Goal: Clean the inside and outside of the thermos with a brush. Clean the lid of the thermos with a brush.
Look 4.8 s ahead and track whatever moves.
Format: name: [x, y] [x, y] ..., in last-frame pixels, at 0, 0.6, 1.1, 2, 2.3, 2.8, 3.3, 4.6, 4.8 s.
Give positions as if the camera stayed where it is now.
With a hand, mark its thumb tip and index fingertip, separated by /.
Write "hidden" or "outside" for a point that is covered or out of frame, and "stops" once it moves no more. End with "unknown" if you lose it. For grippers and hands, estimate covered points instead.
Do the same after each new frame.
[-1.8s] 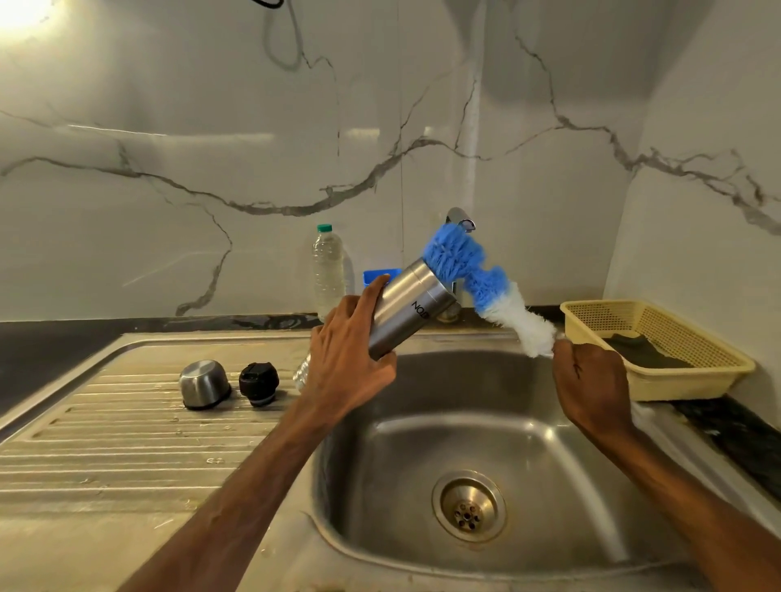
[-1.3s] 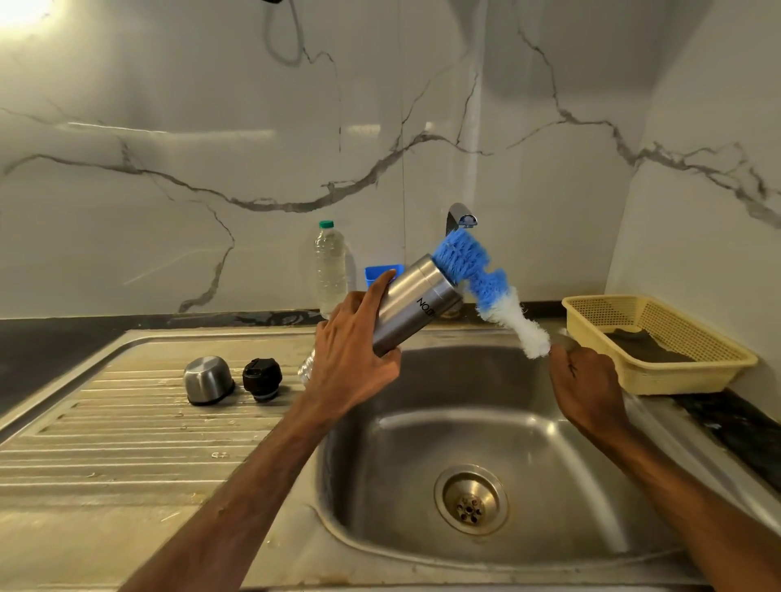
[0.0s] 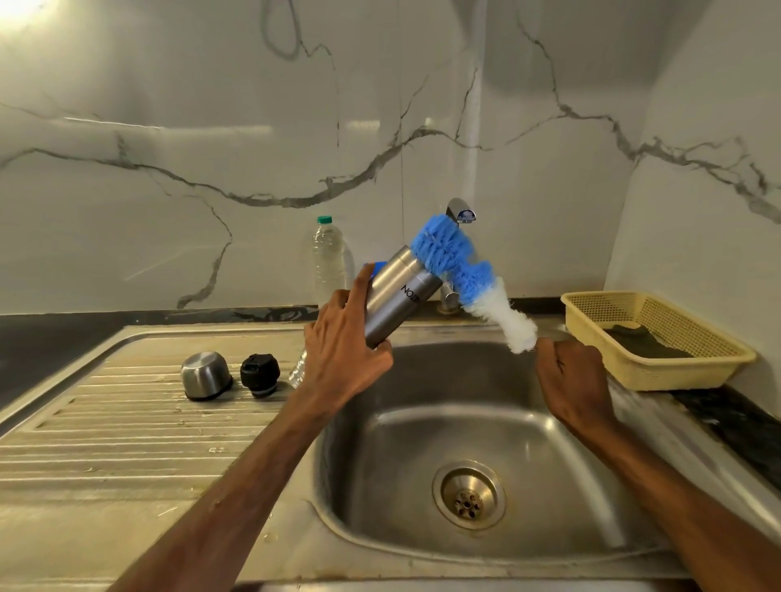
stainless steel thermos: [372, 311] [368, 311] [350, 302] [288, 260] [285, 282] [289, 302] [271, 304] stops
blue and white bottle brush: [491, 303] [497, 312] [491, 321] [355, 294] [347, 313] [352, 316] [349, 318] [338, 322] [342, 321]
left hand: [389, 344]/[363, 262] [382, 344]/[352, 265] [371, 329]/[332, 252] [321, 271]/[275, 242] [315, 291]/[273, 265] [320, 310]/[280, 289] [302, 312]/[261, 287] [236, 378]/[225, 341] [252, 399]/[240, 347]
right hand: [546, 338]/[550, 375] [561, 340]/[565, 375] [555, 345]/[564, 380] [409, 310]/[386, 366] [401, 328]/[375, 384] [402, 333]/[380, 389] [402, 335]/[379, 389] [391, 338]/[366, 394] [396, 339]/[371, 395]

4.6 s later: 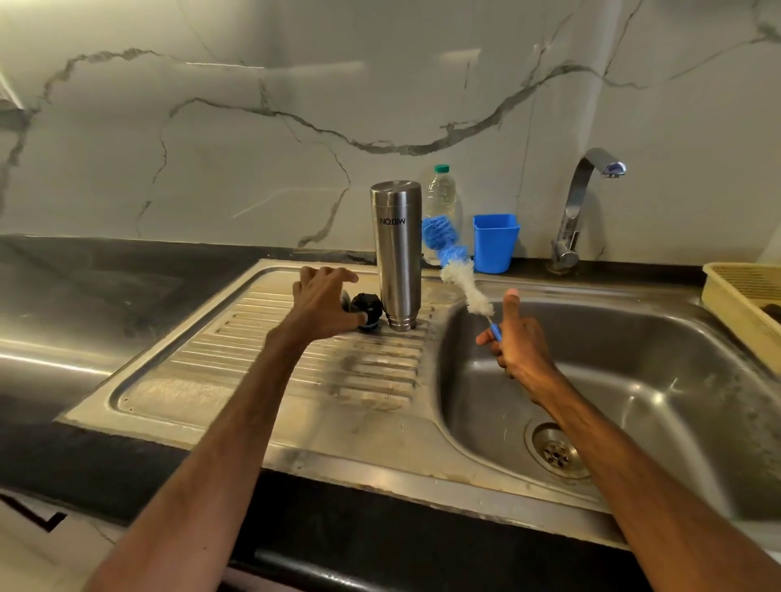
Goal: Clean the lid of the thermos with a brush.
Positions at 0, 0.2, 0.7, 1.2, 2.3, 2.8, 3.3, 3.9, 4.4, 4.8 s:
blue and white bottle brush: [459, 272] [463, 271] [463, 273] [490, 274] [552, 267] [550, 271] [554, 270] [557, 264] [526, 265] [536, 280]
black thermos stopper lid: [366, 310] [364, 309] [360, 311] [446, 326] [523, 338] [520, 338] [506, 338] [517, 330] [508, 297] [494, 287]
left hand: [363, 313]/[353, 280] [375, 332]/[363, 286] [373, 333]/[358, 302] [471, 358]/[450, 313] [546, 333]/[550, 325] [532, 303]/[528, 336] [513, 306]/[527, 339] [556, 342]/[544, 331] [526, 302]/[522, 290] [509, 285]/[513, 278]
right hand: [510, 292]/[479, 342] [516, 294]/[484, 343] [516, 293]/[484, 341] [543, 313]/[527, 335] [595, 318]/[577, 337] [593, 319]/[577, 340] [597, 318]/[581, 339] [599, 315]/[582, 335] [583, 323]/[570, 332] [597, 329]/[586, 331]

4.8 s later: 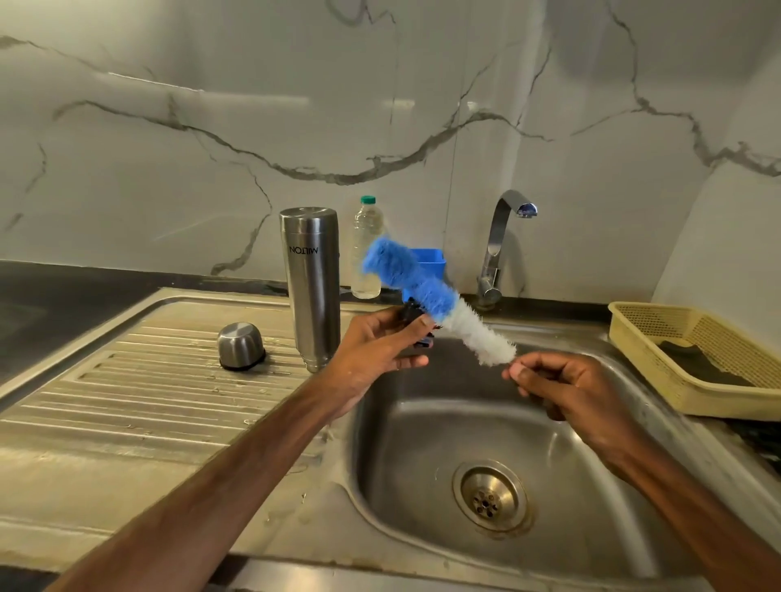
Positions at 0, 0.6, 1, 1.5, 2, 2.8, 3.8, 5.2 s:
blue and white bottle brush: [456, 317] [471, 313] [467, 315] [460, 322] [455, 319] [462, 314] [461, 300] [452, 323]
black thermos stopper lid: [417, 323] [421, 325] [418, 328] [407, 321] [415, 337] [408, 325] [449, 330] [408, 330]
left hand: [427, 323]/[433, 315] [429, 324]/[433, 320] [429, 332]/[430, 327] [428, 329]/[417, 312] [439, 346]/[426, 319] [431, 339]/[418, 298] [452, 338]/[457, 329] [429, 340]/[422, 327]
right hand: [517, 370]/[506, 373] [521, 367]/[511, 380] [513, 366]/[506, 374] [514, 375]/[504, 381] [508, 371]/[498, 383] [514, 365]/[505, 389] [509, 356]/[499, 393] [489, 371]/[489, 409]

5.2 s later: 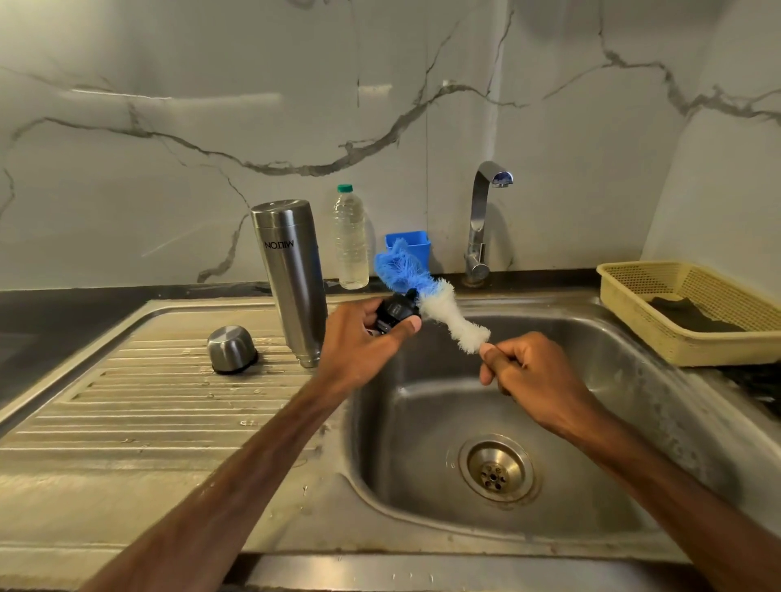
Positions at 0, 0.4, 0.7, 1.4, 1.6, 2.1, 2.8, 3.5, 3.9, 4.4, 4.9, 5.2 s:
blue and white bottle brush: [438, 302] [442, 309] [442, 309] [446, 310] [447, 312] [447, 313] [440, 293] [431, 285] [434, 301] [440, 299] [452, 298] [451, 299]
black thermos stopper lid: [395, 314] [402, 319] [410, 324] [407, 315] [420, 329] [410, 326] [405, 312] [422, 320] [389, 306] [411, 315] [384, 286] [383, 287]
left hand: [416, 321]/[409, 309] [424, 329]/[417, 311] [429, 336]/[424, 317] [427, 323]/[421, 306] [441, 342]/[437, 322] [432, 339]/[422, 314] [404, 311]/[413, 317] [418, 314]/[433, 319] [384, 295]/[401, 306] [407, 309]/[423, 315] [380, 284]/[397, 282] [381, 286]/[396, 279]
right hand: [480, 345]/[482, 383] [483, 350]/[486, 388] [481, 349]/[480, 385] [482, 350]/[483, 387] [483, 350]/[484, 384] [488, 351]/[489, 386] [480, 347]/[475, 354] [494, 334]/[470, 352] [502, 340]/[490, 366] [506, 338]/[494, 363] [512, 339]/[499, 367] [509, 339]/[498, 370]

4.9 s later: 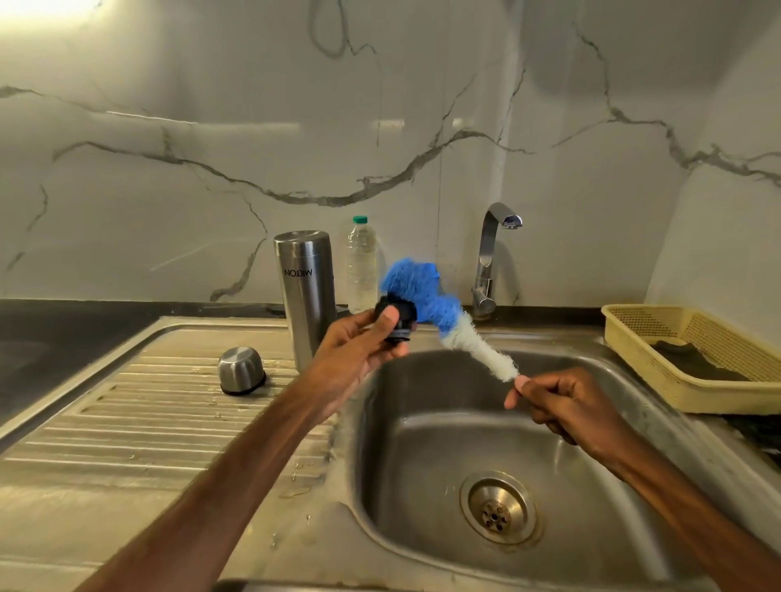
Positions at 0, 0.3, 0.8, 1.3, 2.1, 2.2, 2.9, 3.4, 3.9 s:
blue and white bottle brush: [460, 332] [459, 334] [429, 331] [447, 336] [443, 324] [437, 319] [439, 326] [444, 341] [446, 319]
black thermos stopper lid: [395, 317] [395, 319] [397, 337] [396, 332] [412, 334] [416, 334] [406, 336] [394, 328] [415, 336]
left hand: [392, 316]/[407, 314] [393, 318]/[407, 311] [394, 324]/[417, 322] [406, 319]/[420, 327] [404, 327]/[418, 321] [407, 324]/[422, 320] [404, 321]/[419, 319] [403, 325]/[402, 312] [414, 333]/[422, 325]
right hand: [518, 377]/[505, 403] [515, 377]/[503, 406] [492, 376]/[480, 403] [502, 382]/[491, 412] [498, 373]/[487, 405] [491, 373]/[480, 405] [484, 377]/[473, 414] [489, 388]/[481, 425] [493, 370]/[483, 406]

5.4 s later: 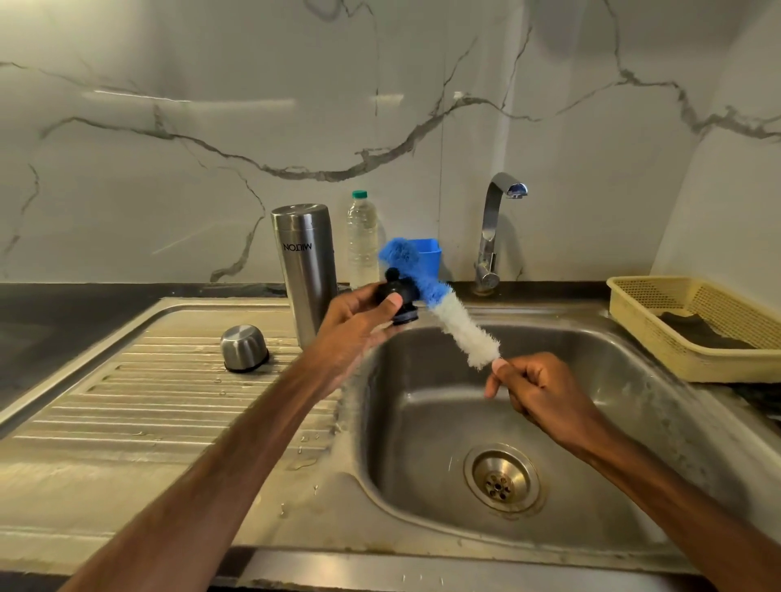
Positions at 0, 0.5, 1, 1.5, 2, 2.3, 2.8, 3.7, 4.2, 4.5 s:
blue and white bottle brush: [449, 310] [442, 316] [448, 303] [457, 300] [444, 303] [438, 307] [457, 299] [477, 276] [450, 279] [450, 293]
black thermos stopper lid: [398, 299] [400, 319] [410, 315] [415, 305] [416, 324] [395, 304] [435, 318] [442, 329] [433, 326] [433, 328]
left hand: [396, 306]/[403, 290] [413, 306]/[416, 304] [414, 318]/[411, 304] [409, 309]/[410, 296] [426, 309]/[433, 312] [404, 302]/[407, 299] [430, 310]/[437, 309] [450, 341]/[433, 320] [447, 336]/[436, 312] [447, 345]/[433, 310]
right hand: [495, 359]/[488, 393] [492, 361]/[485, 398] [491, 353]/[484, 389] [495, 354]/[488, 390] [483, 351]/[476, 388] [482, 359]/[474, 397] [488, 348]/[473, 381] [507, 344]/[480, 337] [493, 348]/[475, 357] [496, 351]/[475, 377]

